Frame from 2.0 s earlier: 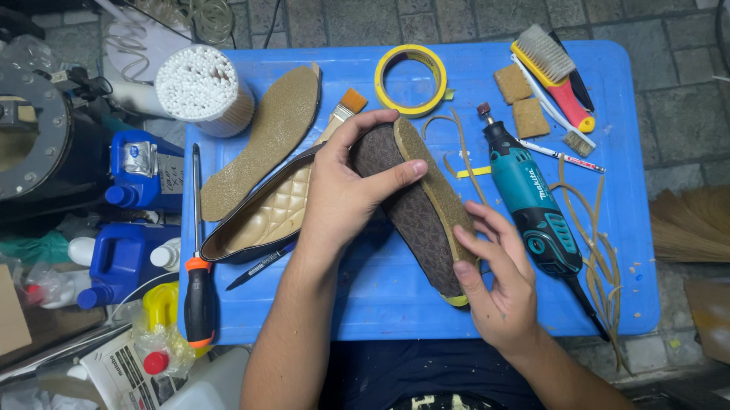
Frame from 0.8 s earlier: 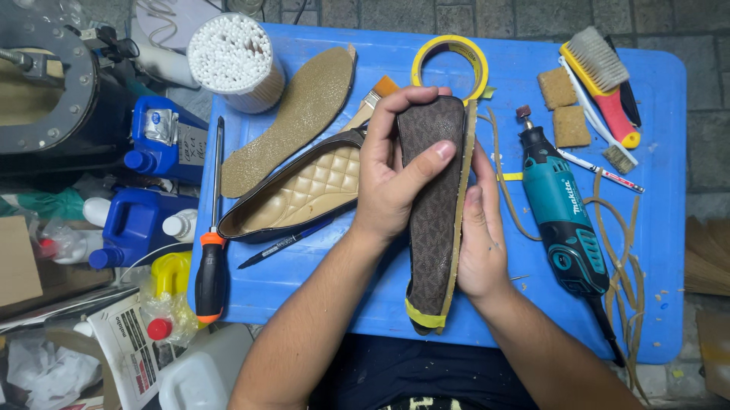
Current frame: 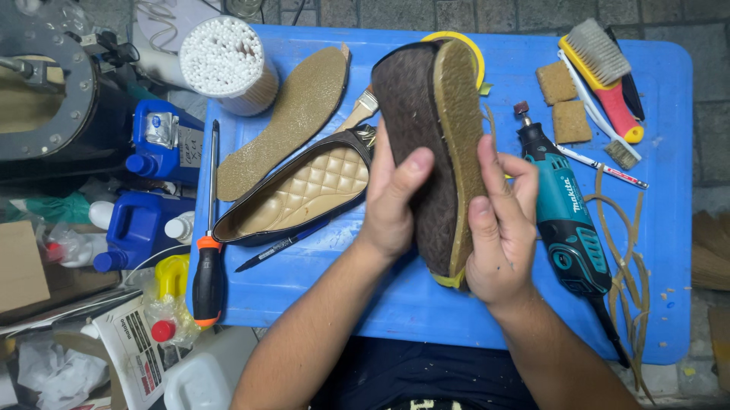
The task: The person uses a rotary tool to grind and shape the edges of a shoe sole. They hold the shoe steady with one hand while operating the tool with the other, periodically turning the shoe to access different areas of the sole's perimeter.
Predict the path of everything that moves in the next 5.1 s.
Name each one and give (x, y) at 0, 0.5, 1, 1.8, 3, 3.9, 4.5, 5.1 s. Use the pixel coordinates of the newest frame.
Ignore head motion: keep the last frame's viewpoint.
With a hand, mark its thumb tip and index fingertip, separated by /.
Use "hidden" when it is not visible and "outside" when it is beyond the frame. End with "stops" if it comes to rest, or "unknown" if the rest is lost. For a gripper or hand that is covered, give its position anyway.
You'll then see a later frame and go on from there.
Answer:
brown flat shoe with yellow tape and tan sole: (433, 162) (401, 131) (401, 134) (384, 110) (398, 141) (500, 202) (453, 233) (444, 241)
left hand: (423, 161)/(410, 90) (373, 132)/(408, 101) (386, 153)/(398, 112) (399, 149)/(366, 80) (366, 131)/(384, 78) (535, 307)/(601, 163) (494, 270)/(521, 151) (469, 214)/(493, 160)
right hand: (478, 200)/(487, 146) (455, 217)/(474, 150) (444, 222)/(472, 147) (450, 210)/(493, 151) (494, 270)/(496, 172) (616, 215)/(533, 128) (514, 231)/(509, 139) (497, 229)/(489, 147)

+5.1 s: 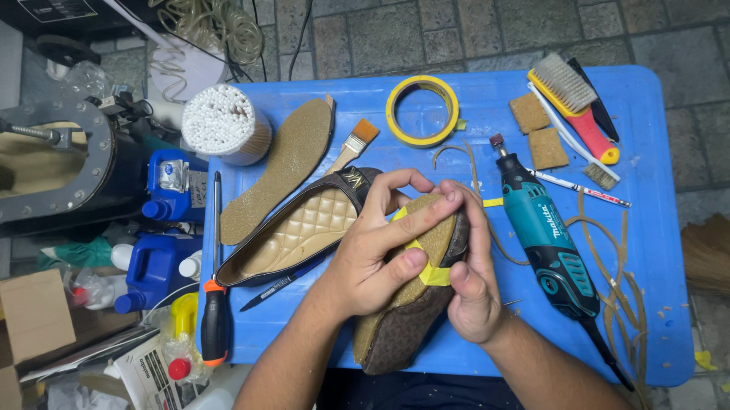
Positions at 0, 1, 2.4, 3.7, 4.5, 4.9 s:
brown flat shoe with yellow tape and tan sole: (411, 282) (394, 297) (470, 242) (484, 203) (472, 189) (473, 190)
left hand: (425, 259)/(447, 205) (431, 231)/(440, 183) (422, 283)/(447, 218) (417, 296)/(437, 195) (404, 237)/(432, 178) (419, 248)/(428, 184)
right hand: (457, 269)/(454, 185) (454, 253)/(437, 205) (507, 234)/(568, 193) (498, 223)/(506, 145) (494, 215)/(458, 167) (510, 208)/(458, 165)

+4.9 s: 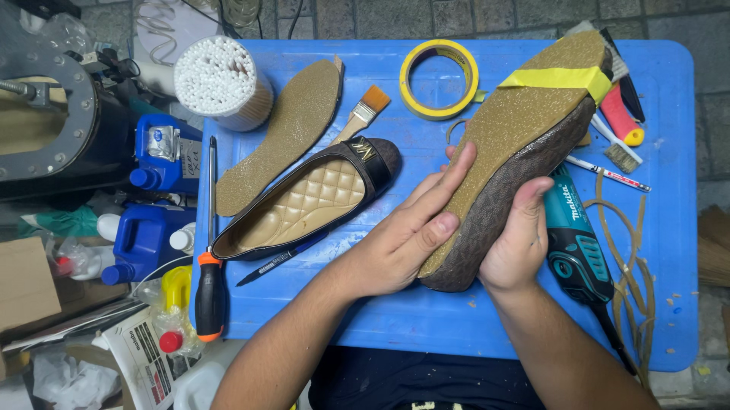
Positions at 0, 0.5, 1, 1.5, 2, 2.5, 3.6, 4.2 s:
brown flat shoe with yellow tape and tan sole: (511, 162) (517, 160) (513, 114) (545, 142) (524, 142) (516, 147) (530, 185) (461, 141)
left hand: (453, 220)/(463, 154) (454, 219)/(462, 154) (465, 226)/(424, 148) (465, 233)/(456, 172) (471, 243)/(457, 163) (462, 251)/(456, 172) (465, 273)/(487, 216) (467, 232)/(453, 166)
right hand: (551, 183)/(490, 137) (554, 186)/(496, 128) (474, 192)/(461, 141) (527, 211)/(501, 113) (508, 211)/(473, 131) (503, 210)/(470, 141) (587, 206)/(534, 120) (487, 192)/(512, 126)

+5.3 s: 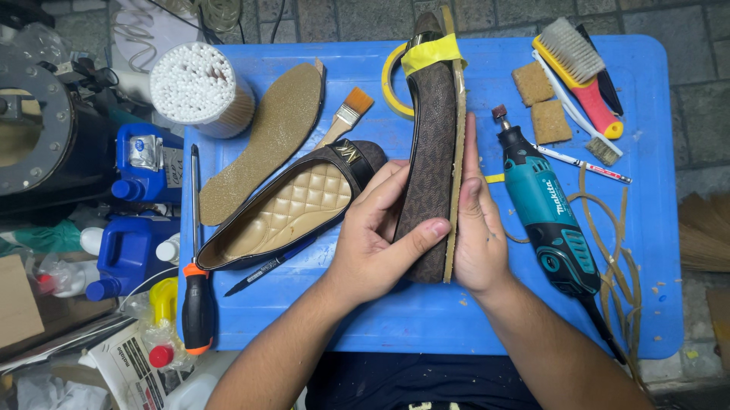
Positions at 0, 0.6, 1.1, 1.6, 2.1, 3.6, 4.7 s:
brown flat shoe with yellow tape and tan sole: (436, 154) (466, 136) (474, 147) (366, 235) (394, 262) (455, 207) (451, 207)
left hand: (445, 228)/(442, 168) (456, 262)/(443, 189) (427, 249)/(421, 173) (421, 257)/(425, 225) (432, 247)/(418, 227) (443, 231)/(445, 204) (434, 238)/(439, 208)
right hand: (478, 177)/(470, 118) (486, 189)/(513, 120) (475, 204)/(493, 120) (440, 255)/(468, 173) (443, 223)/(436, 188) (483, 190)/(467, 172) (471, 196)/(474, 190)

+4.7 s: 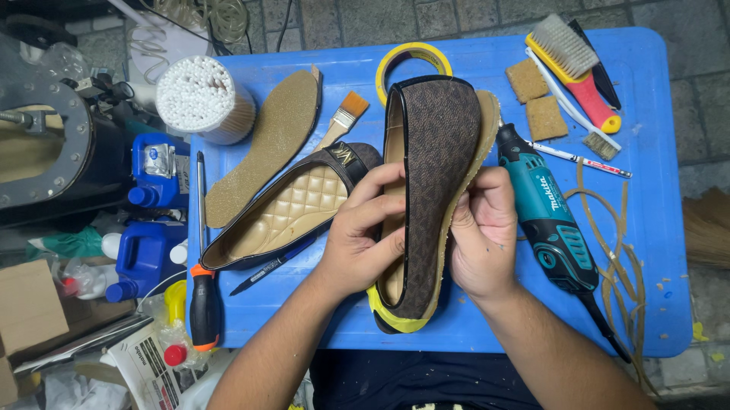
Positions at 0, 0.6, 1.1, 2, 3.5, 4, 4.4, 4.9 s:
brown flat shoe with yellow tape and tan sole: (429, 205) (426, 205) (439, 205) (425, 222) (400, 213) (400, 213) (398, 220) (450, 241)
teal Makita rotary tool: (543, 207) (543, 207) (543, 207) (543, 207) (618, 206) (630, 238) (724, 223) (659, 224)
brown flat shoe with quilted gold insole and MK logo: (293, 210) (293, 210) (293, 210) (293, 210) (293, 210) (293, 210) (293, 210) (277, 235)
left hand: (418, 237)/(423, 206) (417, 239)/(425, 206) (427, 251)/(430, 208) (429, 242)/(420, 181) (538, 302)/(513, 275) (502, 282)/(484, 253) (424, 176)/(478, 125) (442, 187)/(443, 155)
right hand: (455, 194)/(458, 188) (457, 190)/(456, 184) (465, 197)/(463, 180) (468, 203)/(501, 157) (577, 176)/(565, 154) (594, 205)/(573, 165) (653, 246)/(661, 187) (600, 247)/(607, 194)

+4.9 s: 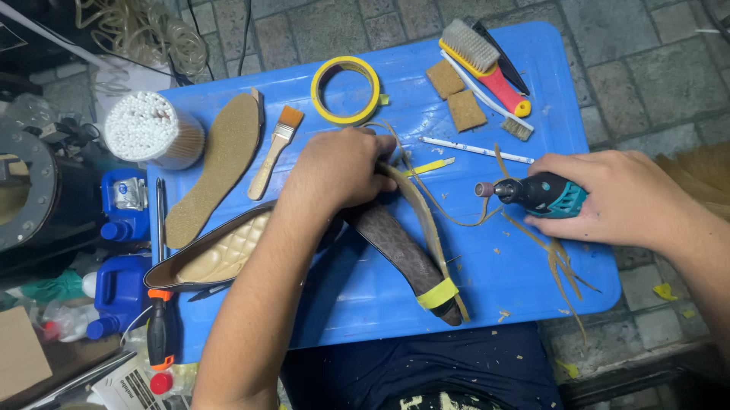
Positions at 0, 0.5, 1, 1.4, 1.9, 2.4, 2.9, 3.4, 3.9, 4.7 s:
teal Makita rotary tool: (557, 196) (494, 177) (476, 178) (478, 183) stops
left hand: (385, 187)/(382, 157) (403, 196)/(418, 182) (405, 200)/(421, 184) stops
right hand: (533, 226)/(533, 177) (499, 205)/(487, 165) (487, 205)/(475, 165) (489, 214)/(476, 171) (491, 216)/(475, 173) (490, 217)/(472, 175) stops

